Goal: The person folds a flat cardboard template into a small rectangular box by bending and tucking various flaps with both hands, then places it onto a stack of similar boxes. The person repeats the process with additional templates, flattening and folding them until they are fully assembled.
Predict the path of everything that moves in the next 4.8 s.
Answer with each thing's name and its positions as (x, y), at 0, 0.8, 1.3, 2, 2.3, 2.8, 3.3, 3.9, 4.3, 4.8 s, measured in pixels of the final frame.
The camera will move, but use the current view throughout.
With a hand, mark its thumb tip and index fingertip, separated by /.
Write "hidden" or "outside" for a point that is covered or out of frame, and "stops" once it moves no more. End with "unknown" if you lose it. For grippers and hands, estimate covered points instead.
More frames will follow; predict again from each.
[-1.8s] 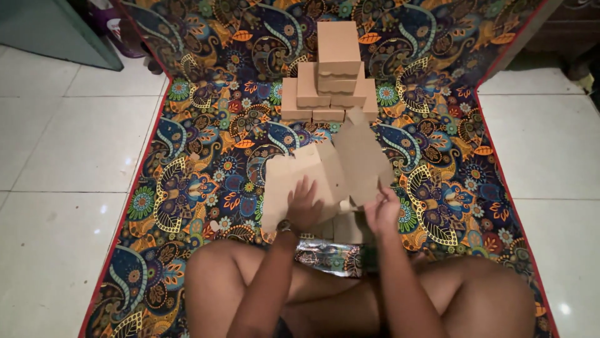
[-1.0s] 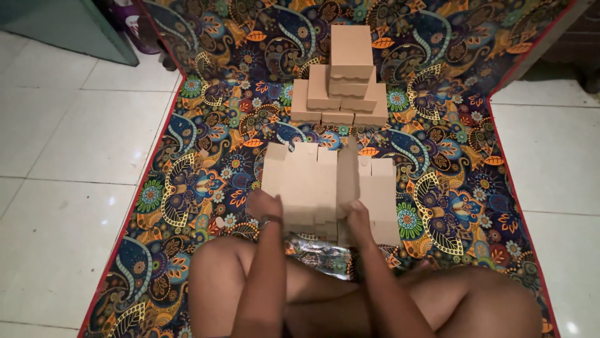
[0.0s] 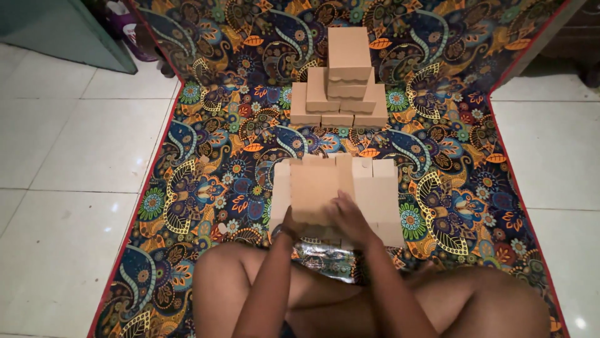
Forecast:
brown cardboard box template: (319, 190) (320, 179) (339, 183) (341, 181) (327, 169) (341, 186) (326, 187) (328, 186) (337, 187) (341, 187)
left hand: (307, 218)/(299, 202) (308, 211)/(300, 201) (323, 200)/(310, 181) (320, 200)/(310, 184) (270, 180)/(274, 177) (304, 204)/(300, 192) (291, 200)/(290, 196) (299, 198)/(297, 194) (321, 208)/(319, 199) (322, 211)/(314, 200)
right hand: (329, 211)/(330, 200) (315, 218)/(318, 197) (363, 206)/(367, 211) (355, 203)/(367, 203) (357, 188)/(369, 181) (408, 170)/(390, 172) (349, 203)/(352, 192) (321, 217)/(319, 221) (326, 214)/(323, 217) (322, 216)/(319, 215)

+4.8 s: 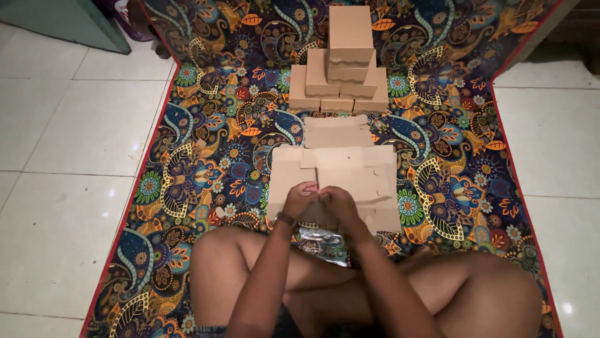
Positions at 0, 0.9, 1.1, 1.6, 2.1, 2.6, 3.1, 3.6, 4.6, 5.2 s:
brown cardboard box template: (339, 167) (334, 165) (325, 162) (320, 162) (318, 161) (318, 159) (318, 158) (321, 160) (330, 161) (337, 160)
left hand: (320, 191)/(312, 180) (303, 185)/(307, 184) (303, 180)/(299, 173) (338, 211)/(333, 209) (331, 195)/(331, 196) (333, 195)/(334, 188) (339, 194)/(341, 193) (291, 168)/(278, 170) (300, 182)/(296, 176) (316, 190)/(313, 189)
right hand: (321, 195)/(318, 194) (375, 186)/(382, 181) (362, 200)/(364, 202) (355, 194)/(355, 197) (341, 196)/(342, 196) (337, 195)/(338, 197) (337, 193)/(338, 196) (352, 195)/(355, 190) (321, 197)/(326, 198) (295, 171)/(314, 162)

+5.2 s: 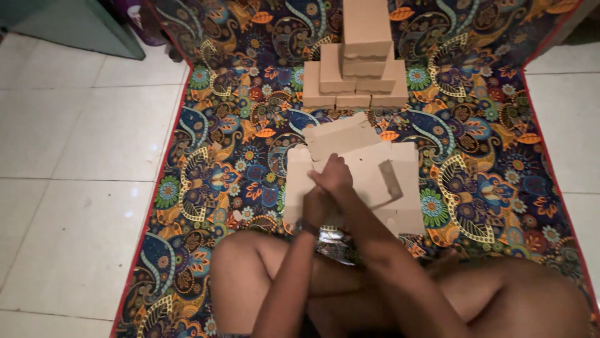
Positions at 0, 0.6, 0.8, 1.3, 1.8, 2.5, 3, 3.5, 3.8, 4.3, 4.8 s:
brown cardboard box template: (354, 161) (352, 161) (352, 168) (354, 169) (354, 169) (353, 168) (351, 168) (332, 166) (326, 155) (303, 185) (300, 168)
left hand: (333, 194)/(330, 192) (326, 195)/(324, 191) (331, 193)/(329, 190) (331, 191)/(328, 198) (330, 193)/(326, 195) (334, 191)/(329, 193) (340, 192)/(331, 193) (317, 190)/(317, 189) (311, 179)/(305, 171) (312, 165)/(304, 166) (337, 183)/(335, 180)
right hand: (311, 174)/(331, 164) (339, 172)/(334, 169) (340, 185)/(339, 186) (340, 195)/(338, 193) (340, 190)/(337, 189) (339, 191)/(335, 193) (340, 190)/(339, 190) (350, 172)/(352, 172) (352, 177)/(359, 166) (318, 190)/(324, 178) (336, 177)/(333, 181)

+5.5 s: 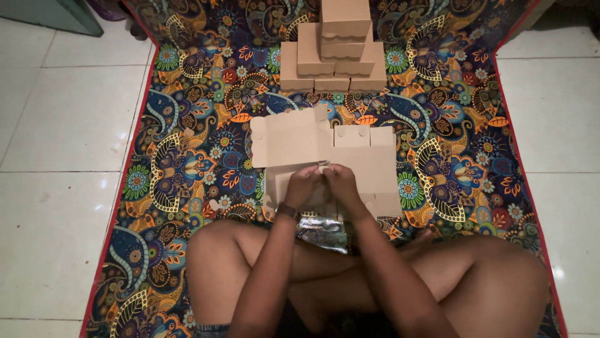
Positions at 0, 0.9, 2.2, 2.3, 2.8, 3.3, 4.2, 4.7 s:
brown cardboard box template: (292, 161) (298, 164) (348, 175) (346, 175) (344, 171) (342, 170) (351, 172) (322, 165)
left hand: (318, 169)/(317, 164) (330, 186)/(327, 174) (324, 157)/(324, 157) (322, 158)/(322, 157) (319, 156)/(320, 154) (320, 155)/(321, 155) (336, 165)/(330, 150) (284, 142)/(285, 131)
right hand: (320, 172)/(324, 181) (319, 171)/(327, 175) (334, 161)/(337, 160) (326, 162)/(328, 162) (328, 162)/(328, 161) (327, 161)/(325, 156) (326, 163)/(331, 167) (354, 154)/(372, 143)

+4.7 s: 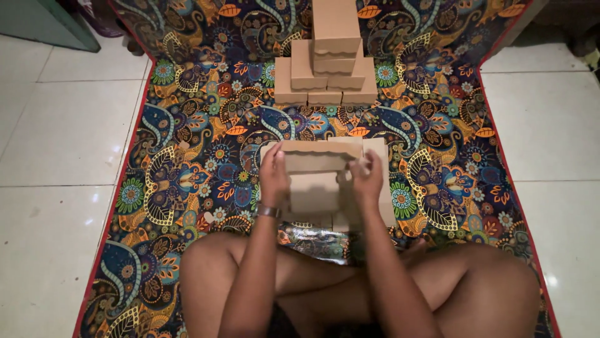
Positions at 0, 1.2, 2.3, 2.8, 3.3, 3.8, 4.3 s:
brown cardboard box template: (319, 175) (295, 172) stops
left hand: (282, 151)/(282, 141) (326, 169)/(323, 177) (323, 169)/(324, 173) (322, 168)/(322, 174) (320, 170)/(319, 167) stops
right hand: (350, 164)/(368, 153) (326, 167)/(326, 165) (322, 170)/(322, 167) (322, 169)/(323, 166) (325, 167)/(326, 166) stops

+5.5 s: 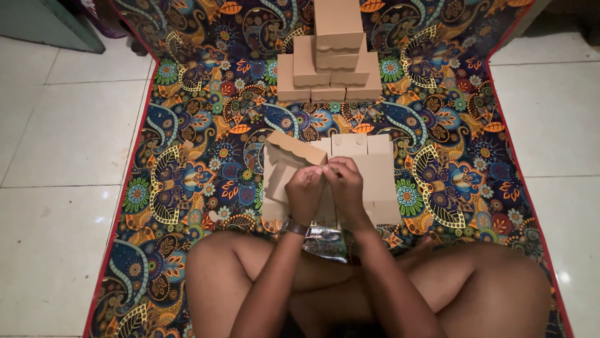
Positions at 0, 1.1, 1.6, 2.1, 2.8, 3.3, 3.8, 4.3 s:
brown cardboard box template: (294, 171) (297, 171) (295, 174) (313, 164) (322, 168) (322, 177) stops
left hand: (320, 172)/(319, 169) (323, 172)/(322, 165) (334, 178)/(330, 169) (312, 171)/(310, 159) (291, 173)/(284, 145) (286, 173)/(293, 154) (294, 177)/(300, 170) (296, 194)/(299, 187)
right hand: (323, 168)/(326, 165) (321, 173)/(327, 169) (318, 178)/(325, 176) (335, 161)/(343, 149) (352, 166)/(349, 139) (359, 179)/(349, 157) (353, 196)/(339, 176) (352, 195)/(340, 175)

